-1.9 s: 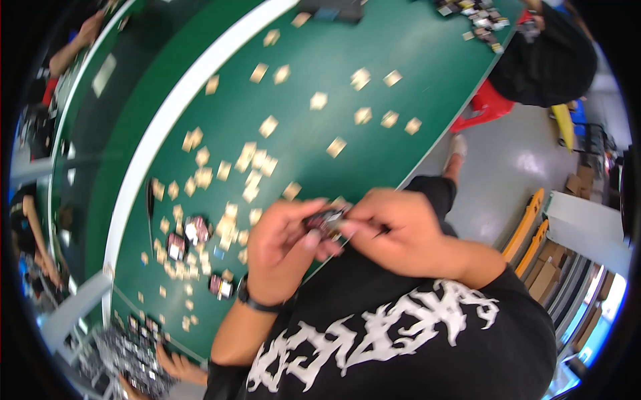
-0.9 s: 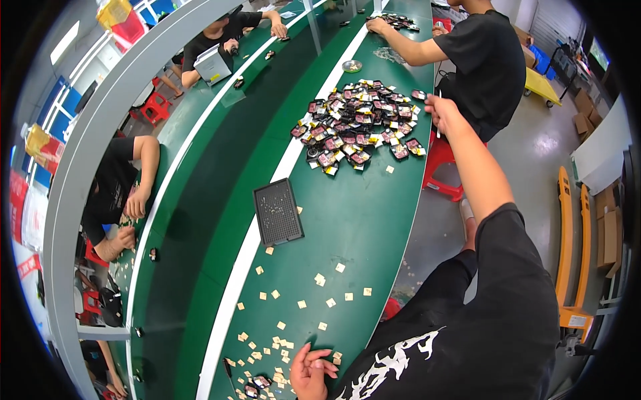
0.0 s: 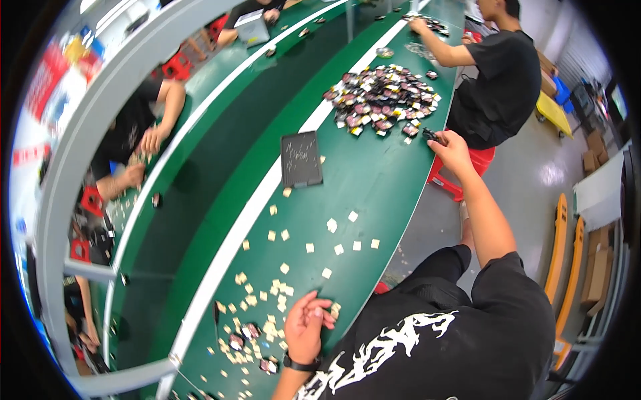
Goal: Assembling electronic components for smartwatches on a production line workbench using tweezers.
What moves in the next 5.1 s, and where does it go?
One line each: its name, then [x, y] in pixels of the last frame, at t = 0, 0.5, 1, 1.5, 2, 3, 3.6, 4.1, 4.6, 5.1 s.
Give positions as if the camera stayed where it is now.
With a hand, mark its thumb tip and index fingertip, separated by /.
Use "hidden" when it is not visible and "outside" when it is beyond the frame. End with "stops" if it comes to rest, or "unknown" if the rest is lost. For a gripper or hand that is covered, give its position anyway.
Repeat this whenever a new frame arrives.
black smartwatch case with battery: [433, 136] [322, 301] [315, 302] [319, 296] [307, 297] [314, 297] [315, 299] [313, 298] [313, 299] [303, 314]
metal tweezers: hidden hidden [352, 303] [349, 297] [351, 297] [354, 283] [349, 288] [344, 283] [339, 278] hidden
right hand: [430, 146]/[434, 141] [350, 292]/[326, 289] [349, 307]/[350, 300] [346, 301]/[352, 295] [336, 295]/[347, 292] [337, 292]/[335, 273] [333, 299]/[334, 295] [330, 296]/[335, 290] [324, 290]/[327, 285] [403, 170]/[405, 157]

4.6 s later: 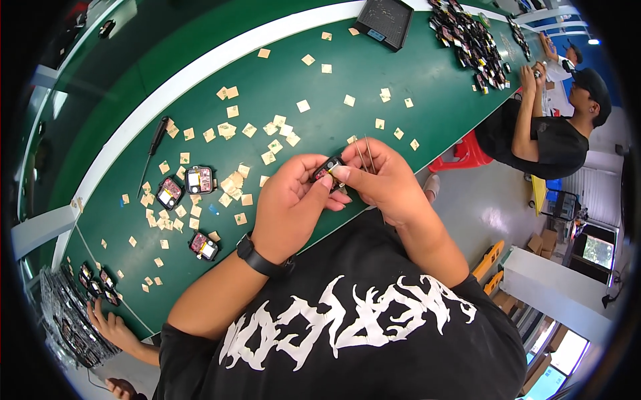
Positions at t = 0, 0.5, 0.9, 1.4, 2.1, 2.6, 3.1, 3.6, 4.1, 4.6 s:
black smartwatch case with battery: [327, 172] [309, 186] [143, 243] [139, 249] [134, 256] stops
black smartwatch case with battery: hidden [480, 82] [481, 83] [464, 85] [316, 158] [317, 160] [306, 152] [310, 157] [314, 156] [309, 153]
metal tweezers: [368, 162] hidden hidden hidden [368, 196] [360, 191] [364, 164] [359, 154] hidden hidden
left hand: [327, 178]/[332, 163] [307, 193]/[308, 168] [147, 246]/[137, 229] [161, 229]/[140, 213] [314, 167]/[312, 143] [313, 168]/[312, 150] [311, 159]/[307, 141] [312, 162]/[310, 146] [312, 166]/[313, 147] [303, 166]/[303, 147]
right hand: [341, 168]/[342, 163] [457, 106]/[464, 98] [470, 82]/[486, 79] [449, 93]/[459, 84] [355, 178]/[354, 168] [333, 172]/[344, 171] [341, 167]/[349, 155] [339, 160]/[337, 158] [327, 163]/[324, 159] [316, 157]/[322, 156]

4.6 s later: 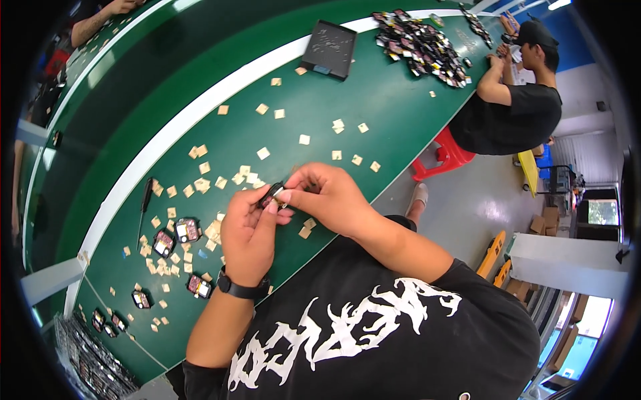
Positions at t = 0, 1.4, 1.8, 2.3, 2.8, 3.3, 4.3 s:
black smartwatch case with battery: [272, 195] [278, 195] [282, 196] [276, 191] [276, 190] [280, 193] [287, 198]
metal tweezers: hidden [304, 185] [315, 190] [330, 197] [345, 205] [311, 194] [312, 206]
left hand: [273, 205]/[271, 188] [280, 203]/[276, 185] [270, 200]/[279, 182] [260, 195]/[270, 176] [259, 194]/[269, 176] [268, 197]/[277, 180] [275, 200]/[284, 182]
right hand: [284, 195]/[290, 193] [287, 193]/[292, 190] [314, 175]/[315, 176] [408, 95]/[412, 83] [329, 223]/[350, 212] [333, 199]/[317, 188] [324, 206]/[315, 198]

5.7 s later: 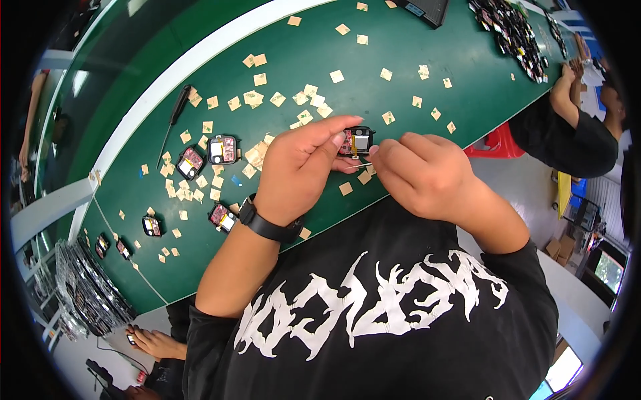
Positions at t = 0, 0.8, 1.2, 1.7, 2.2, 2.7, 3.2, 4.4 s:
black smartwatch case with battery: [354, 142] [357, 143] [393, 184] [389, 204] [263, 198] [159, 230] [156, 238] [158, 243]
black smartwatch case with battery: hidden hidden hidden hidden hidden hidden [521, 82] [417, 158]
metal tweezers: [377, 161] [410, 181] [416, 206] [408, 220] [471, 130] [506, 74] hidden hidden
left hand: [340, 137]/[355, 121] [344, 158]/[352, 118] [357, 205]/[379, 152] [352, 222]/[387, 175] [262, 207]/[253, 180] [158, 236]/[148, 221] [157, 236]/[136, 229] [411, 174]/[405, 132]
right hand: [393, 171]/[388, 161] [415, 183]/[420, 168] [429, 206]/[436, 189] [429, 222]/[429, 210] [460, 134]/[464, 123] [498, 69]/[510, 71] [516, 79]/[525, 81] [445, 153]/[445, 138]

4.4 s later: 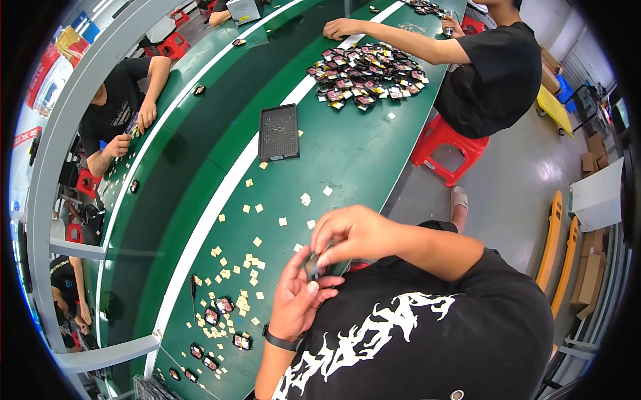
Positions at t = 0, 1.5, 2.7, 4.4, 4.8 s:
black smartwatch case with battery: [314, 268] [261, 303] [244, 324] [232, 363] [195, 367]
black smartwatch case with battery: hidden [304, 251] [293, 306] [192, 374] [217, 368]
metal tweezers: hidden [336, 281] [320, 324] hidden hidden
left hand: [313, 281]/[308, 252] [263, 311]/[257, 285] [267, 328]/[237, 304] [241, 368]/[231, 352] [207, 374]/[201, 367]
right hand: [329, 254]/[324, 244] [323, 254]/[304, 260] [308, 304]/[288, 315] [194, 366]/[186, 376] [222, 372]/[205, 368]

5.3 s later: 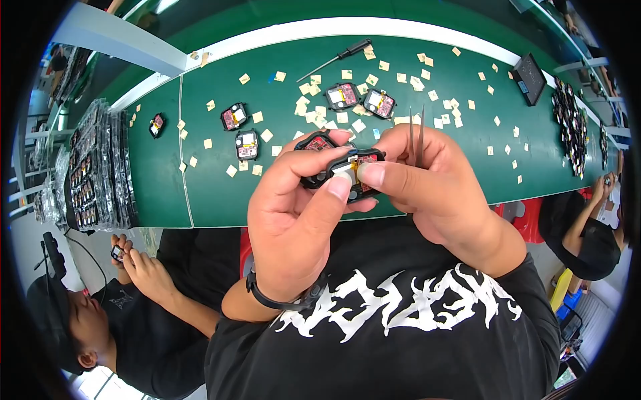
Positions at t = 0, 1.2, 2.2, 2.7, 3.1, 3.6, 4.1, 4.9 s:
black smartwatch case with battery: [314, 152] [280, 139] [375, 139] [456, 161] [464, 155] [450, 156] [452, 159] [453, 165]
black smartwatch case with battery: [357, 174] [304, 148] [171, 157] stops
metal tweezers: [417, 150] [429, 206] hidden hidden hidden [473, 179] [477, 186] [477, 188]
left hand: [339, 184]/[342, 150] [276, 156]/[280, 139] [380, 145]/[375, 113] [461, 169]/[464, 137] [473, 176]/[468, 141] [454, 164]/[456, 140] [448, 163]/[456, 153] [450, 163]/[459, 159]
right hand: [372, 169]/[372, 168] [403, 180]/[390, 173] [464, 183]/[447, 177] [478, 179]/[477, 172] [482, 165]/[473, 165] [470, 179]/[469, 176] [463, 175]/[469, 176] [463, 177]/[470, 178]

